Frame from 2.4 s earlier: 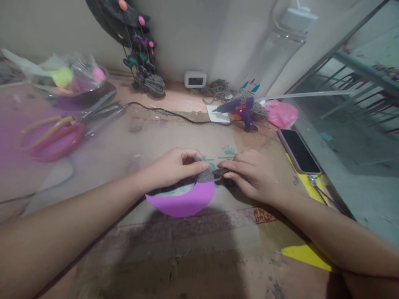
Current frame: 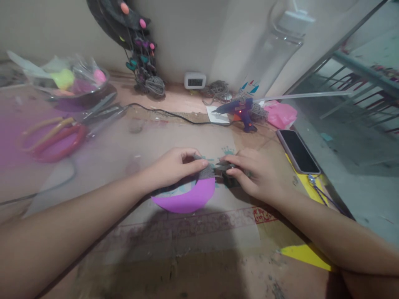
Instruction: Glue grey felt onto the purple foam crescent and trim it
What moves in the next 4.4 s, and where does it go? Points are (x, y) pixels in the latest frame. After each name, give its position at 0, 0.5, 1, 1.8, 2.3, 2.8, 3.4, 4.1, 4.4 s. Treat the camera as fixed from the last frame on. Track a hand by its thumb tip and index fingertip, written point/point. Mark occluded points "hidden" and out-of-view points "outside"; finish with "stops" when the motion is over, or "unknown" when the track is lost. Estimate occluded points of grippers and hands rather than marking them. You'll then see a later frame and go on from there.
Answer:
purple foam crescent with grey-wrapped tip: (196, 197) (194, 196) (193, 196) (194, 197) (195, 197) (196, 196) (200, 194) (200, 185) (201, 183)
small pink thread snips: (224, 167) (221, 170) (219, 171) (219, 171) (220, 170) (224, 167) (225, 150) (211, 149) (211, 149)
grey yarn strand: hidden hidden hidden hidden hidden hidden (220, 171) (235, 204) (246, 158)
left hand: (210, 163)/(199, 171) (209, 162)/(200, 170) (208, 163)/(199, 171) (208, 163)/(199, 170) (209, 162)/(200, 171) (208, 161)/(200, 169) (207, 159)/(200, 167) (205, 149)/(196, 159) (203, 150)/(195, 159)
right hand: (228, 170)/(221, 163) (223, 173)/(218, 164) (223, 173)/(218, 165) (222, 175)/(217, 166) (224, 174)/(217, 166) (229, 168)/(221, 162) (232, 154)/(225, 135) (247, 223)/(231, 211) (245, 152)/(243, 152)

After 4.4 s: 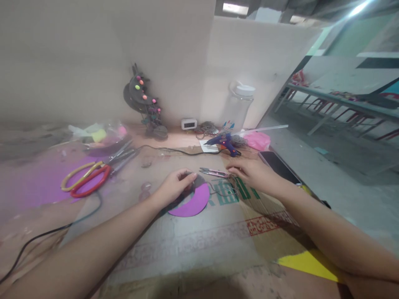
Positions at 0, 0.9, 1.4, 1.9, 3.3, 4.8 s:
blue hot glue gun: (222, 141) (222, 141) (222, 141) (222, 140) (231, 179) (230, 178)
grey yarn strand: (229, 177) (212, 193) (223, 176) stops
right hand: (229, 173)/(229, 173) (215, 194)/(213, 200) (237, 154)/(236, 144) (222, 147)/(224, 144) (224, 187)/(228, 186) (224, 186)/(229, 187)

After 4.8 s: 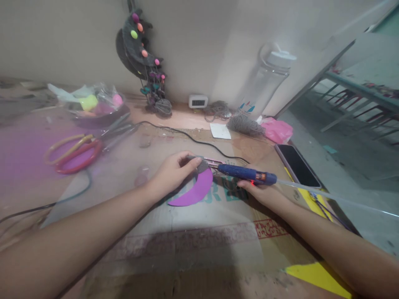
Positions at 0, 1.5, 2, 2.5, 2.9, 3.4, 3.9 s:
purple foam crescent with grey-wrapped tip: (200, 190) (201, 191) (200, 191) (200, 194) (201, 197) (203, 201) (207, 195)
blue hot glue gun: (244, 174) hidden (235, 124) stops
grey yarn strand: (242, 174) (242, 174) (219, 176) (217, 173) (217, 173) (217, 175) (224, 173)
left hand: (201, 159)/(198, 167) (203, 160)/(200, 167) (203, 160)/(200, 167) (205, 164)/(201, 172) (206, 167)/(202, 173) (208, 170)/(200, 178) (206, 162)/(198, 173)

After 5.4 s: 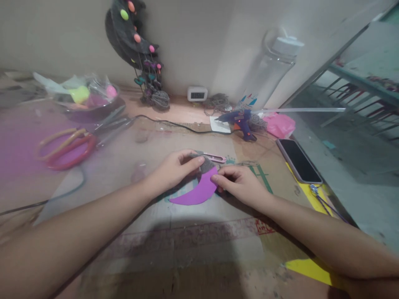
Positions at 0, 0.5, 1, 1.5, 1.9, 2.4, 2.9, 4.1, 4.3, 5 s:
purple foam crescent with grey-wrapped tip: (204, 189) (204, 189) (207, 193) (205, 197) (204, 199) (204, 200) (203, 200) (202, 203) stops
small pink thread snips: (213, 158) (213, 158) (213, 158) (210, 157) (218, 150) (245, 139) (240, 135) (215, 175) stops
grey yarn strand: (218, 169) (219, 169) (222, 166) (225, 169) (227, 171) (227, 171) (227, 171) hidden hidden hidden
left hand: (206, 159)/(201, 167) (208, 171)/(203, 177) (208, 167)/(200, 177) (205, 160)/(198, 171) (206, 161)/(197, 172) (206, 163)/(197, 173) (206, 163)/(196, 174) (206, 165)/(199, 174) stops
right hand: (211, 177)/(219, 190) (212, 176)/(219, 189) (213, 174)/(220, 188) (221, 157)/(216, 153) (226, 152)/(221, 149) (250, 137)/(234, 138) (256, 156)/(234, 143) (220, 180)/(216, 173) stops

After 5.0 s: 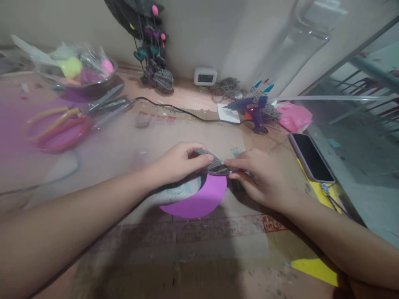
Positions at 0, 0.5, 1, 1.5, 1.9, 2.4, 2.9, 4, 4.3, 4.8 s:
small pink thread snips: (225, 169) (222, 171) (222, 171) (222, 171) (221, 173) (227, 165) (225, 169) (232, 162) stops
right hand: (230, 175)/(224, 168) (229, 175)/(223, 168) (230, 175)/(224, 168) (228, 178)/(223, 168) (230, 177)/(223, 171) (236, 169)/(232, 163) (230, 174)/(225, 166) (236, 166)/(232, 162) stops

